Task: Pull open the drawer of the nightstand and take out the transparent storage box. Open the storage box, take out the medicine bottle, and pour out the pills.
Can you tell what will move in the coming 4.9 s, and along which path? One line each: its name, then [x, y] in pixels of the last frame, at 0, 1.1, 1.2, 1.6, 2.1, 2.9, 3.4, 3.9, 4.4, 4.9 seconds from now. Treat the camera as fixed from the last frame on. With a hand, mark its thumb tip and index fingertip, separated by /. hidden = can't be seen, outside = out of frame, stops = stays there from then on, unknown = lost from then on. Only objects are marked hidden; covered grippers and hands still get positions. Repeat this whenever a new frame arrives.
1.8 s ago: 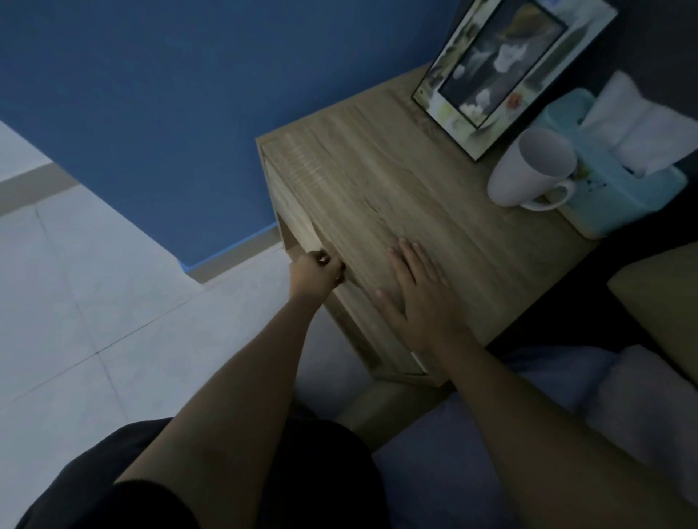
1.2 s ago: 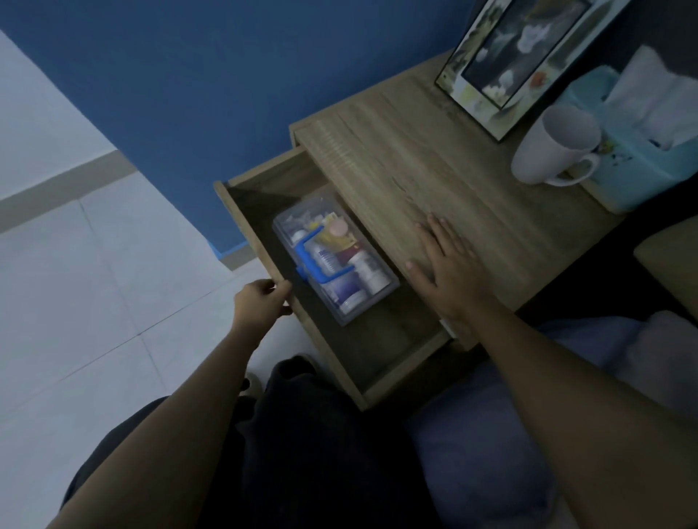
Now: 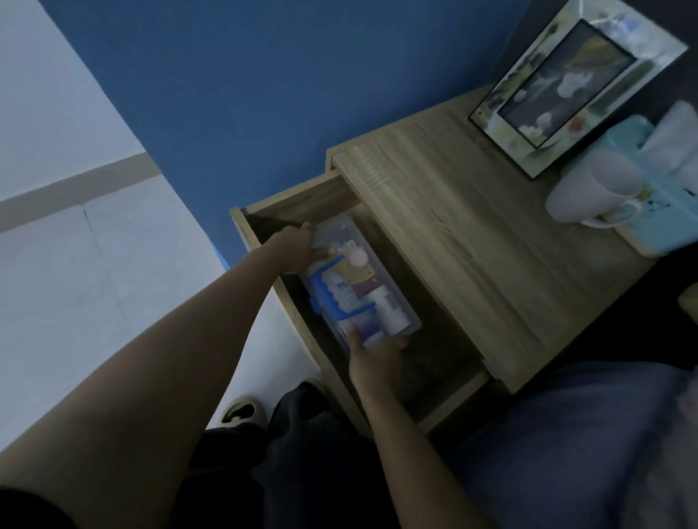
transparent storage box with blue handle: [358, 289] [432, 168] [435, 166] [431, 163] [441, 160] [449, 155] [452, 152] [460, 154] stops
round pink jar lid: [358, 257] [409, 133] [413, 130] [409, 128] [424, 127] [444, 120] [444, 120] [444, 120] [444, 120] [439, 122]
left hand: [333, 247]/[314, 233] [379, 148]/[363, 143] [378, 146]/[362, 137] [377, 143]/[361, 132] [393, 133]/[364, 122] [441, 187]/[434, 195] [399, 171]/[364, 127] [396, 173]/[380, 120] [390, 180]/[381, 119] [378, 183]/[374, 122]
right hand: [351, 322]/[398, 322] [490, 173]/[496, 164] [489, 174]/[496, 162] [486, 168]/[490, 160] [494, 172]/[517, 147] [493, 175]/[505, 137] [496, 178]/[508, 124] [591, 42]/[586, 23] [504, 92]/[489, 73] [449, 126]/[432, 107]

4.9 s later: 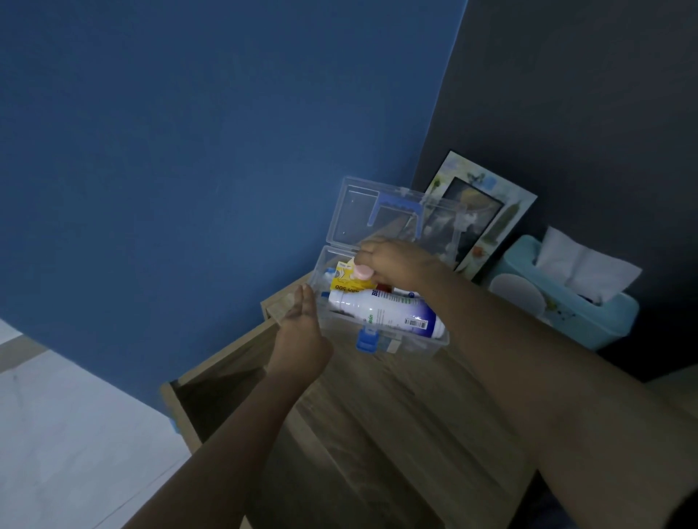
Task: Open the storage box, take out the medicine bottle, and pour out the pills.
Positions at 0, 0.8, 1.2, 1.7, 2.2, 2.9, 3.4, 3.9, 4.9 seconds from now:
round pink jar lid: [362, 270] [438, 305] [555, 421] [625, 490] [610, 520] outside outside outside [415, 428]
small clear pill jar: [363, 274] [444, 312] [573, 442] [639, 507] outside outside outside [601, 528] [480, 452]
left hand: [312, 338]/[302, 281] [397, 310]/[399, 288] [590, 444]/[518, 398] [646, 487]/[562, 459] outside/[531, 499] outside/[600, 490] [683, 526]/[580, 488] [643, 520]/[543, 493] [429, 448]/[411, 415]
right hand: [372, 272]/[355, 256] [423, 332]/[432, 274] [518, 460]/[543, 354] [581, 509]/[600, 430] outside/[590, 476] outside/[643, 457] outside/[614, 472] outside/[581, 453] [465, 462]/[473, 435]

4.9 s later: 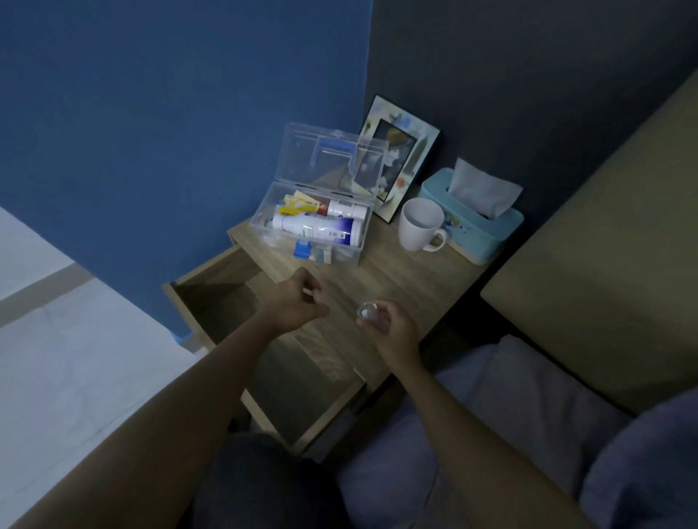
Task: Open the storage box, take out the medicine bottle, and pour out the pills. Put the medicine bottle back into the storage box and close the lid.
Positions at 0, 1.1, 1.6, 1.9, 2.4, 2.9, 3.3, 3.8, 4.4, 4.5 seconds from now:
round pink jar lid: [318, 297] [349, 302] stops
white mug: [421, 225] [421, 225] [418, 223] [408, 239] [398, 269] stops
left hand: [329, 309]/[320, 291] [335, 303]/[323, 278] [336, 302]/[324, 277] [336, 301]/[324, 277] [336, 302]/[324, 278] [331, 294]/[316, 270] [271, 221]/[255, 203] [264, 215]/[262, 222] [237, 205]/[253, 221] [231, 192]/[261, 214]
right hand: [358, 320]/[366, 305] [428, 263]/[442, 258] [450, 225]/[433, 230] [437, 240]/[422, 241] [427, 272]/[414, 269] [444, 258]/[444, 258] [377, 171]/[375, 179] [372, 169]/[386, 174] [353, 180]/[357, 183] [347, 205]/[353, 192]

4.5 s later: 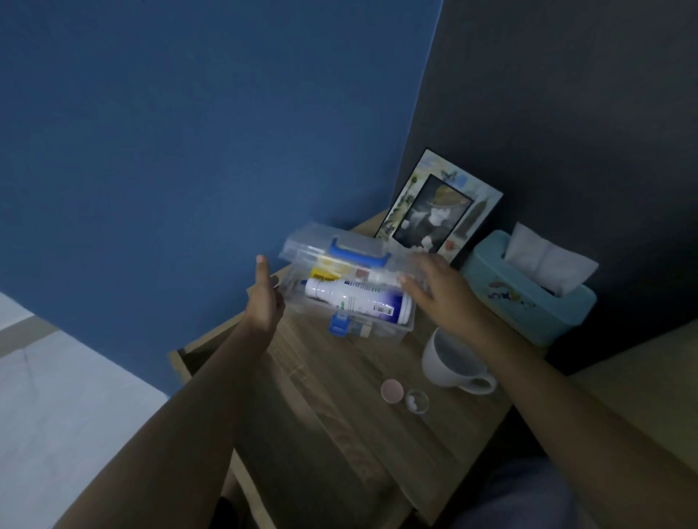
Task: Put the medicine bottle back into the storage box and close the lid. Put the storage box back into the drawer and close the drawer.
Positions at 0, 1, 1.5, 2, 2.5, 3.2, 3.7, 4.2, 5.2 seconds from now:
transparent storage box with blue handle: [351, 281] [349, 284] [350, 285] [350, 285] [348, 284] [356, 286] [343, 278] [282, 360] [285, 426]
left hand: [262, 255]/[289, 275] [298, 321]/[305, 321] [331, 331]/[343, 324] [337, 311]/[340, 323] [336, 321]/[336, 332] [309, 260]/[286, 267] [297, 251]/[281, 269] [206, 309]/[196, 316] [246, 391]/[240, 369]
right hand: [401, 279]/[405, 261] [354, 289]/[346, 264] [358, 283]/[347, 261] [345, 304]/[346, 263] [343, 307]/[344, 263] [380, 272]/[427, 259] [381, 265]/[418, 248] [317, 387]/[376, 344] [288, 478]/[354, 452]

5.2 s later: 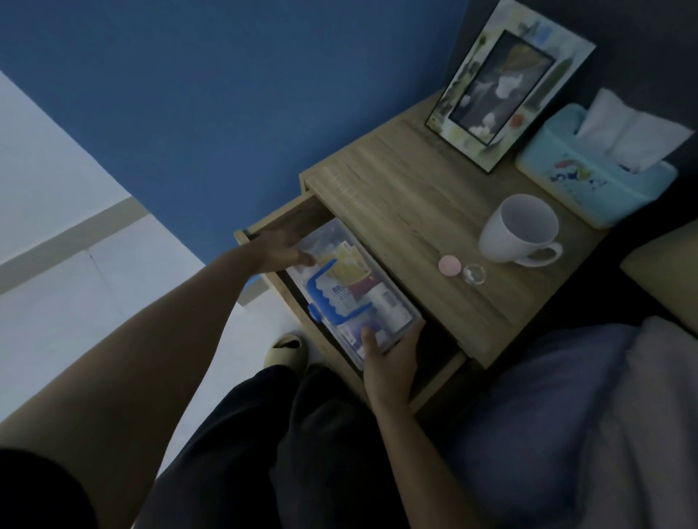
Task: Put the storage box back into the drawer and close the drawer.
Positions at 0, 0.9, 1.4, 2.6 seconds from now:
left hand: [315, 260]/[305, 246] [313, 267]/[301, 263] [299, 255]/[294, 251] [326, 203]/[338, 222]
right hand: [363, 326]/[418, 311] [358, 326]/[407, 314] [359, 319]/[403, 305] [369, 270]/[391, 238]

